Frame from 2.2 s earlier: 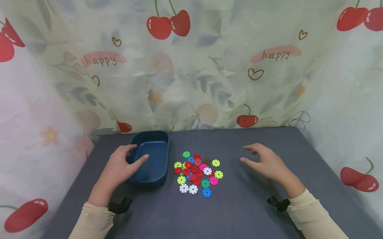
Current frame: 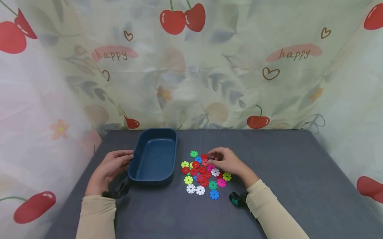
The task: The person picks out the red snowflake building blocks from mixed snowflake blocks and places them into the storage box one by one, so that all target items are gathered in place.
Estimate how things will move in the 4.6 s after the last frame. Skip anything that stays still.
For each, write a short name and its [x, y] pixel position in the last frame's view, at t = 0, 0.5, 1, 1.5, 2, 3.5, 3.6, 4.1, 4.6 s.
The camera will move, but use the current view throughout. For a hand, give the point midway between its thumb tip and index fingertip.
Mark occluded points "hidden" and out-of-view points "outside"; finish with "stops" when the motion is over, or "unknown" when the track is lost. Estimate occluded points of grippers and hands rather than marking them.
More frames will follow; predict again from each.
red snowflake block: [205, 163] [205, 163] [205, 163] [206, 162] [206, 161] [175, 157] [173, 158] [144, 167] [144, 167]
right hand: [208, 157] [204, 159] [204, 160] [205, 161] [206, 160] [177, 154] [175, 154] [177, 153] [195, 148]

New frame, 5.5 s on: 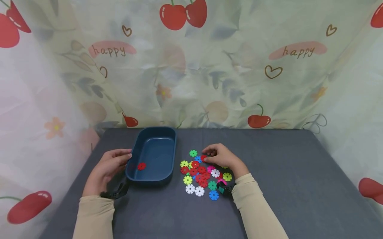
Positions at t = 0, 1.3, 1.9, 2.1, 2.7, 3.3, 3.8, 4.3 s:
red snowflake block: [204, 158] [200, 149] [177, 158] [174, 160] [173, 163] [163, 173] stops
right hand: [203, 155] [200, 146] [178, 154] [176, 156] [173, 158] [182, 151] [196, 153] [194, 161]

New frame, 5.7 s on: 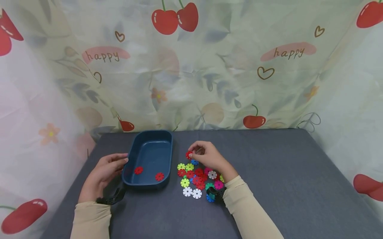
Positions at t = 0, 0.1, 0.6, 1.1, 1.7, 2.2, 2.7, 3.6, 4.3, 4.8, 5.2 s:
red snowflake block: [189, 155] [187, 154] [173, 162] [168, 166] [167, 168] [160, 175] stops
right hand: [189, 153] [188, 152] [174, 157] [169, 162] [169, 163] [177, 156] [189, 155] [180, 169] [181, 171] [182, 170] [183, 167]

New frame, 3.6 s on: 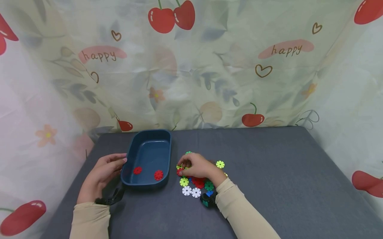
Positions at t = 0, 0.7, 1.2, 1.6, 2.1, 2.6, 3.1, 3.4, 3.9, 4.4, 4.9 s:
red snowflake block: [180, 173] [181, 172] [182, 171] [183, 168] [181, 161] [174, 160] [164, 167] [164, 168] [136, 178] stops
right hand: [179, 168] [180, 170] [181, 170] [182, 166] [180, 159] [174, 156] [165, 163] [165, 163] [169, 159] [184, 152] [193, 159]

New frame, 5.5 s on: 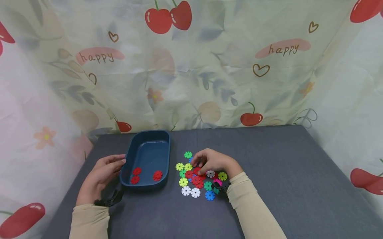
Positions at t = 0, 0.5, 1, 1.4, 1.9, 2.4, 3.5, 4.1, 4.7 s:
red snowflake block: [197, 171] [198, 170] [199, 168] [197, 165] [190, 157] [176, 159] [152, 181] stops
right hand: [195, 168] [195, 168] [196, 168] [195, 165] [188, 158] [174, 159] [171, 161] [186, 168] [187, 173]

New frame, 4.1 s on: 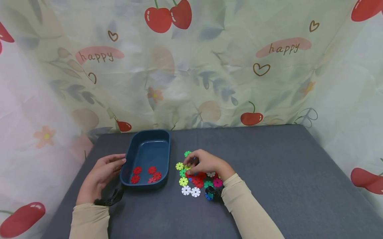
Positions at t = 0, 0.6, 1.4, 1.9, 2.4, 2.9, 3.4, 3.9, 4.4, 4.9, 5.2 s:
red snowflake block: [189, 175] [189, 173] [189, 170] [185, 167] [173, 170] [167, 165] [157, 177] stops
right hand: [187, 168] [187, 172] [188, 169] [183, 165] [172, 166] [168, 162] [169, 160] [174, 155] [191, 167] [193, 177] [193, 178]

